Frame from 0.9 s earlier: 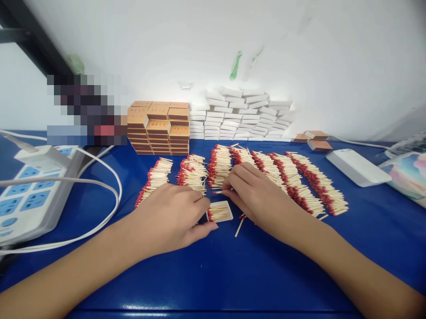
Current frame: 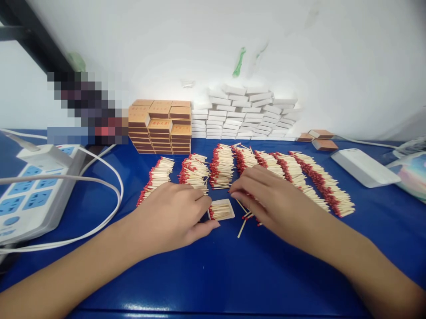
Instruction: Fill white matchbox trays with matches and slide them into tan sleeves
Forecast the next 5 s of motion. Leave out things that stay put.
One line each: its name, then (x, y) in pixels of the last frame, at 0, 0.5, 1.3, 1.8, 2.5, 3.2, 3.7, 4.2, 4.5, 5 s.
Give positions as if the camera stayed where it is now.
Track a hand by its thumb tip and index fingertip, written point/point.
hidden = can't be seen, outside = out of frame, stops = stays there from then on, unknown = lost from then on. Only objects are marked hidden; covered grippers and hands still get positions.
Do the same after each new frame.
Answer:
small pinch of matches: hidden hidden (222, 191) (217, 192) (216, 205) hidden hidden hidden hidden hidden
small pinch of matches: hidden hidden hidden hidden hidden (219, 192) (219, 192) (218, 202) hidden hidden
right hand: (235, 192)/(233, 198) (237, 185)/(237, 191) (229, 187)/(230, 192) (223, 188)/(225, 193) (224, 201)/(225, 207) (224, 188)/(226, 192) (223, 188)/(225, 192) (226, 194)/(229, 203) (222, 202)/(224, 211) (241, 190)/(241, 197)

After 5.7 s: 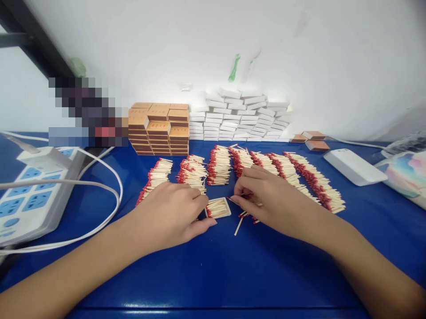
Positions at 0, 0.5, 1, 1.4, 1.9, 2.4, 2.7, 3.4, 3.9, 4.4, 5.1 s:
white matchbox tray: (218, 208) (216, 204) (215, 200) (214, 202) (210, 192) (211, 194) stops
single red-tipped match: (238, 225) (233, 218) (228, 212) (235, 217) (244, 224) stops
left hand: (209, 219)/(196, 212) (208, 214)/(196, 208) (207, 210)/(201, 198) (207, 213)/(202, 199) (205, 203)/(195, 192) stops
right hand: (237, 196)/(246, 204) (239, 228)/(249, 237) (239, 213)/(241, 222) (235, 203)/(237, 206) (232, 201)/(231, 203) (232, 218)/(232, 221) (226, 228)/(227, 234) (241, 205)/(233, 207) (240, 218)/(245, 224) (235, 203)/(236, 209) (232, 212)/(236, 218)

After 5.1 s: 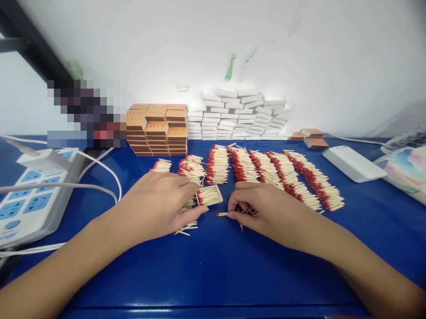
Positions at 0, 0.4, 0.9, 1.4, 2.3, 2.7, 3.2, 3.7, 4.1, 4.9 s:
white matchbox tray: (209, 196) (210, 196) (218, 207) (218, 211) (217, 211) (216, 209) (214, 207) (218, 210) stops
small pinch of matches: hidden hidden hidden (216, 187) (215, 192) (218, 190) (213, 203) hidden hidden hidden
left hand: (203, 205)/(195, 194) (203, 207)/(197, 193) (210, 218)/(197, 212) (209, 221)/(197, 214) (209, 221)/(197, 214) (207, 219)/(194, 214) (206, 216)/(193, 213) (207, 221)/(196, 215) stops
right hand: (231, 211)/(234, 216) (234, 205)/(237, 212) (230, 193)/(227, 194) (225, 188)/(219, 189) (225, 191)/(225, 193) (229, 187)/(232, 193) (225, 206)/(227, 211) (226, 190)/(219, 190) (225, 190)/(217, 189) (222, 191)/(226, 196)

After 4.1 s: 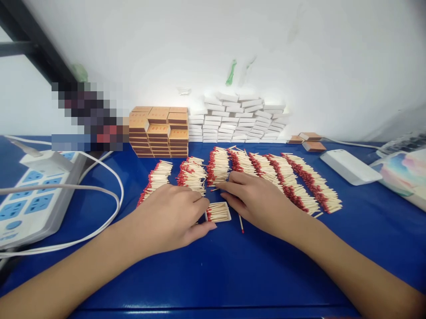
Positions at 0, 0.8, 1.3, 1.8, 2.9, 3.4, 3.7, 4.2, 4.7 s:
small pinch of matches: (215, 189) (216, 195) (216, 197) (218, 196) (213, 205) hidden hidden hidden hidden
right hand: (225, 192)/(217, 190) (223, 193)/(227, 198) (224, 194)/(227, 199) (226, 193)/(230, 198) (224, 207)/(226, 212) (225, 201)/(226, 209) (228, 193)/(226, 196) (227, 189)/(230, 193) (221, 191)/(223, 194)

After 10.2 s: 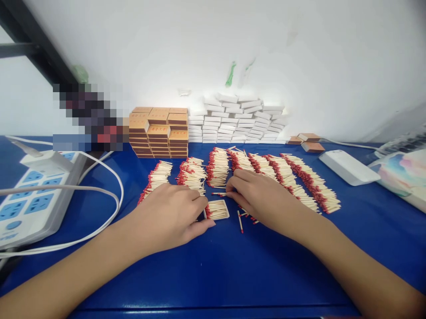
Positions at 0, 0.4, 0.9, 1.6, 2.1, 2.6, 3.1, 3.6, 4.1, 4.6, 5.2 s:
single red-tipped match: (223, 195) (224, 194) (225, 196) (224, 197) (223, 198) (217, 203) hidden hidden hidden hidden hidden
single red-tipped match: (218, 193) (218, 193) (218, 193) (218, 193) (218, 193) (218, 193) (218, 193) (218, 193) (216, 195) (215, 205) hidden
right hand: (231, 189)/(233, 195) (230, 191)/(234, 196) (234, 193)/(236, 200) (231, 189)/(235, 196) (231, 193)/(234, 201) (226, 198)/(230, 205) (227, 204)/(229, 212) (227, 192)/(222, 191) (225, 191)/(228, 199) (227, 205)/(229, 213) (223, 209)/(228, 215)

